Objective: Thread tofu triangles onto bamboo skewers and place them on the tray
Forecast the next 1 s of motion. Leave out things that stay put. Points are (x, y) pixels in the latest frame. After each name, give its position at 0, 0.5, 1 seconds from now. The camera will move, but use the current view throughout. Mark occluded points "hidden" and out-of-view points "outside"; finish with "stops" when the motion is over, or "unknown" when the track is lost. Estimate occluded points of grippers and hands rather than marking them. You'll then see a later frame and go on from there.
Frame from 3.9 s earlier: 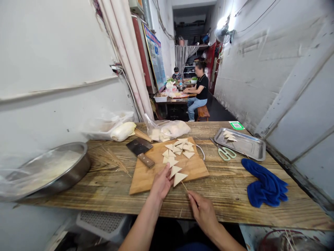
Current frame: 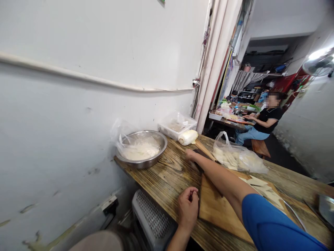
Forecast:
bunch of bamboo skewers: hidden (225, 167) outside

